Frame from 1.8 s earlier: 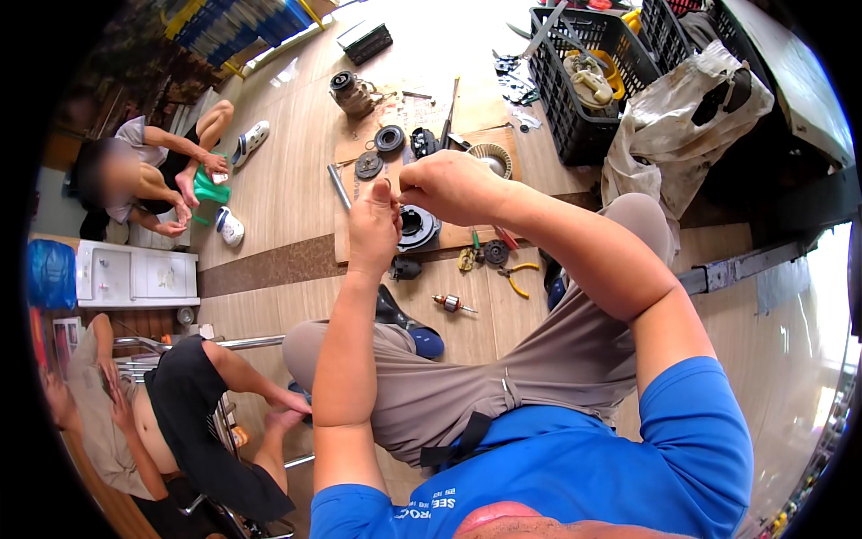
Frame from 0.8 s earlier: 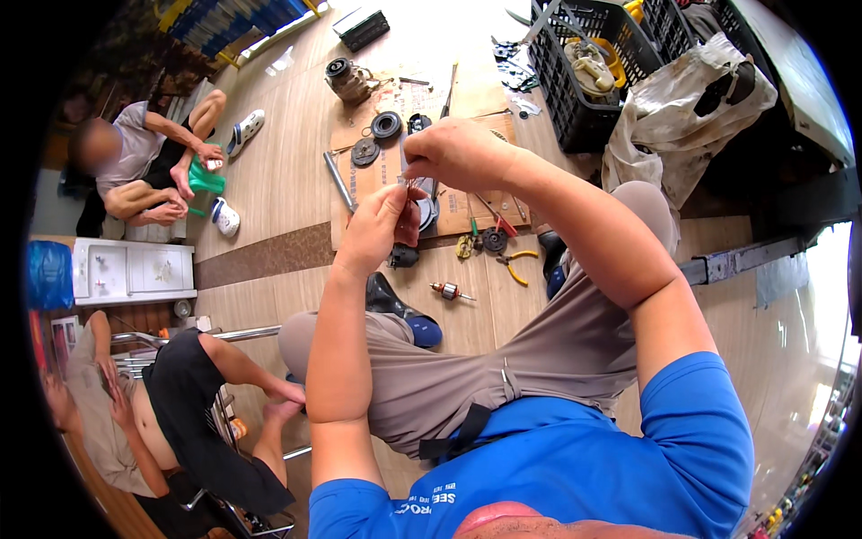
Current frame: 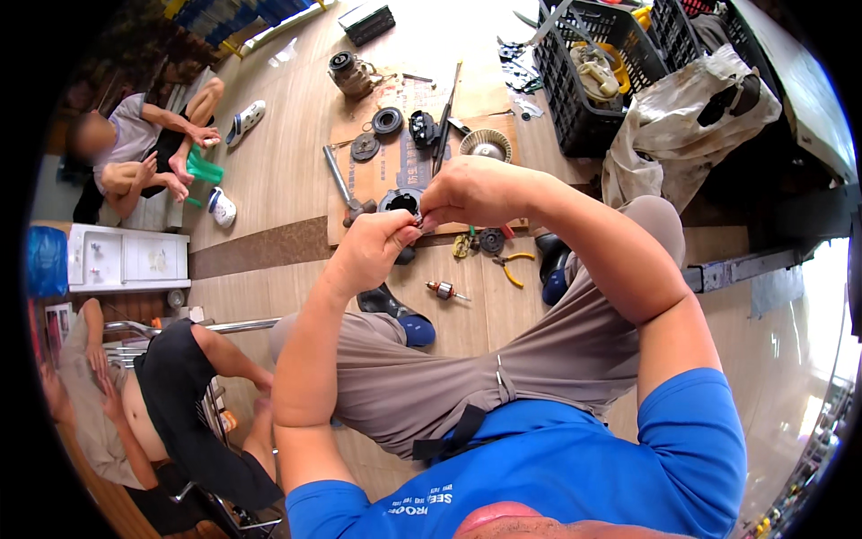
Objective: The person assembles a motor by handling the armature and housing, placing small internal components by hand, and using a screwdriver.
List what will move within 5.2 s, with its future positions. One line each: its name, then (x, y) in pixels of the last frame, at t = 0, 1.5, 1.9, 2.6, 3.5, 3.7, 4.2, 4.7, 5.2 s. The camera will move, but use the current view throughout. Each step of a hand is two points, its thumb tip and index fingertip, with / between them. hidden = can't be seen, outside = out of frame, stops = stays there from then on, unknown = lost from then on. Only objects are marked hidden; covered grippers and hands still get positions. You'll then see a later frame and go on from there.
twisted copper wire bundle: (419, 220) (413, 201) (414, 204) (417, 207) (417, 197) (422, 204) (421, 199) (397, 192) (412, 197)
left hand: (417, 229)/(412, 232) (395, 218)/(400, 208) (402, 216)/(406, 214) (408, 220)/(414, 224) (405, 205)/(407, 211) (412, 214)/(411, 219) (407, 215)/(411, 216) (390, 198)/(386, 201) (397, 208)/(399, 204)
right hand: (432, 224)/(437, 214) (429, 199)/(422, 194) (432, 206)/(427, 192) (433, 196)/(433, 188) (435, 187)/(439, 184) (435, 191)/(438, 184) (425, 187)/(425, 182) (412, 210)/(421, 209) (414, 190)/(414, 190)

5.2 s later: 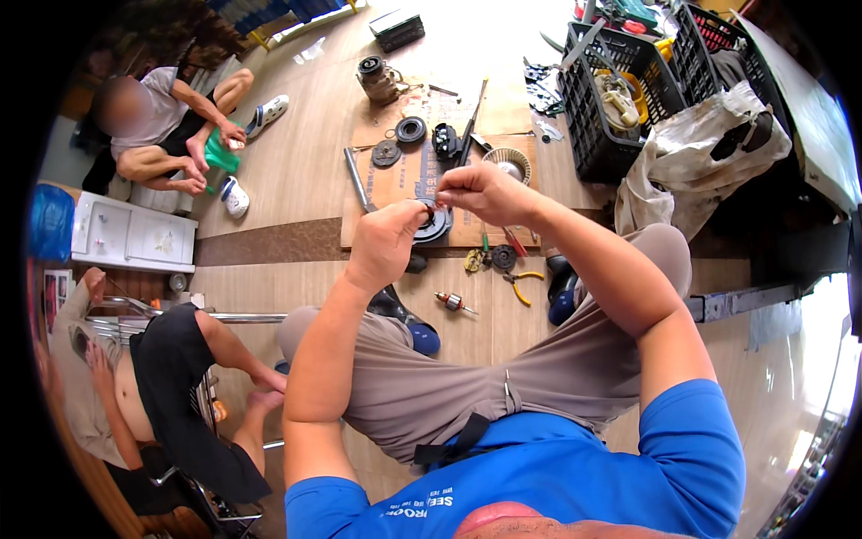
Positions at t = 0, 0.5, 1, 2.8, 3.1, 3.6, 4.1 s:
twisted copper wire bundle: (436, 208) (436, 217) (415, 194) (451, 219) (427, 192) (454, 221) hidden
left hand: (422, 216)/(424, 212) (418, 225)/(420, 226) (407, 204)/(407, 203) (425, 223)/(428, 219) (413, 208)/(416, 202) (428, 232)/(438, 223) (408, 214)/(410, 211)
right hand: (439, 201)/(438, 201) (443, 217)/(449, 211) (425, 216)/(432, 219) (447, 196)/(446, 192) (434, 216)/(437, 215) (442, 199)/(445, 196) (428, 227)/(435, 225)

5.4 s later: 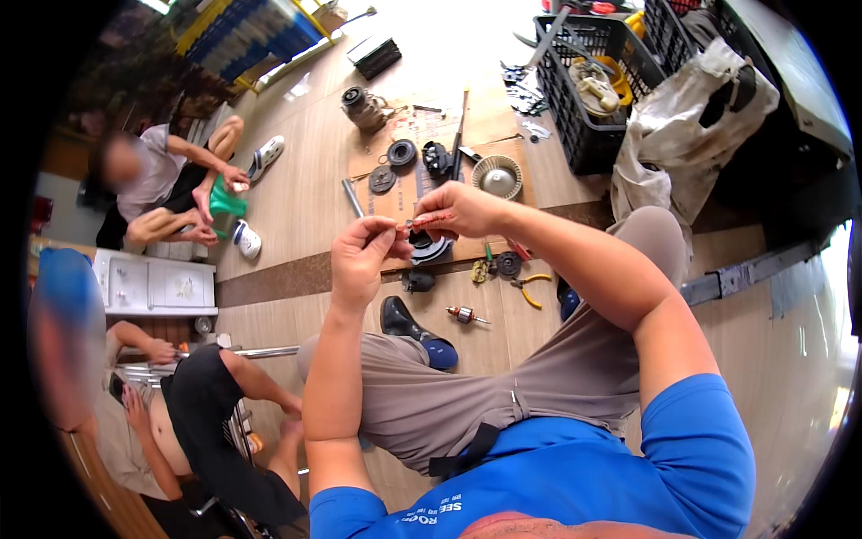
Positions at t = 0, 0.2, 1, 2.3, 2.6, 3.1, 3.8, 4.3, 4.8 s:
twisted copper wire bundle: (416, 222) (407, 219) (414, 218) (401, 227) (398, 242) (396, 238) (398, 247) (393, 226) (386, 216)
left hand: (389, 230)/(394, 224) (380, 228)/(383, 223) (390, 231)/(394, 218) (390, 224)/(396, 230) (388, 232)/(392, 238) (389, 232)/(393, 237) (383, 233)/(393, 241) (377, 223)/(386, 230) (372, 210)/(384, 215)
right hand: (416, 224)/(416, 233) (399, 249)/(392, 252) (425, 197)/(421, 185) (420, 236)/(424, 231) (405, 242)/(411, 267) (407, 241)/(416, 247) (409, 250)/(424, 246) (401, 230)/(412, 235) (393, 217)/(399, 242)

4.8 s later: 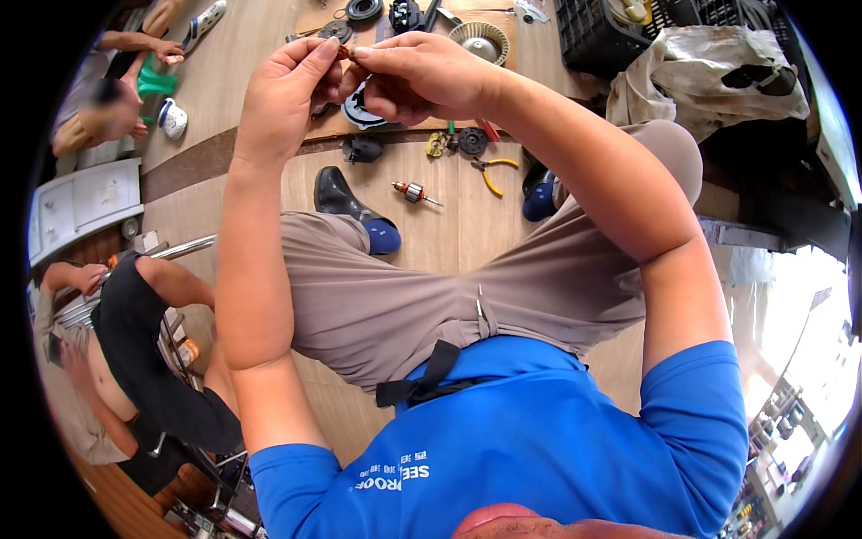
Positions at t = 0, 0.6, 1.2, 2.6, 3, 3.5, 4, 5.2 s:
twisted copper wire bundle: (345, 51) (354, 61) (349, 53) (349, 45) (345, 47) (343, 47) (350, 34) (337, 50)
left hand: (326, 43)/(342, 52) (345, 53)/(348, 67) (329, 43)/(339, 50) (326, 42)/(338, 40) (320, 40)/(336, 37) (325, 38)/(334, 34) (328, 32)/(340, 17) (292, 34)/(310, 39)
right hand: (356, 53)/(358, 87) (388, 75)/(390, 70) (353, 67)/(355, 91) (365, 64)/(363, 77) (362, 69)/(369, 91) (351, 65)/(367, 79) (355, 58)/(362, 60) (347, 75)/(346, 73)

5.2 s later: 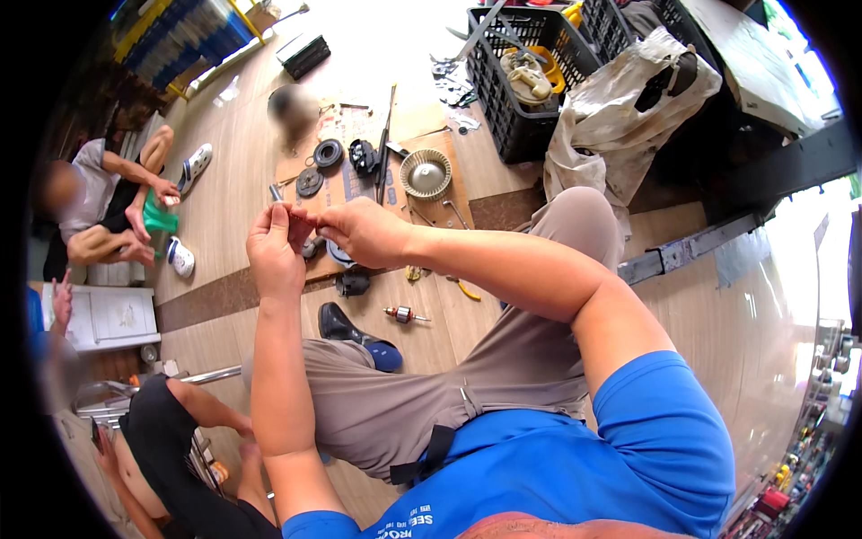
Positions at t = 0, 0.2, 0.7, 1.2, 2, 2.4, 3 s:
twisted copper wire bundle: (310, 220) (320, 219) (318, 216) (297, 225) (492, 178) (487, 151) (486, 152)
left hand: (277, 205)/(290, 207) (281, 204)/(292, 207) (282, 200)/(291, 204) (263, 212)/(274, 210) (286, 241)/(284, 223) (271, 276)/(262, 252) (260, 276)/(249, 251)
right hand: (322, 234)/(321, 232) (329, 227)/(330, 224) (336, 235)/(342, 229) (313, 240)/(316, 239) (487, 193)/(496, 194) (491, 166)/(499, 170) (475, 215)/(479, 219)

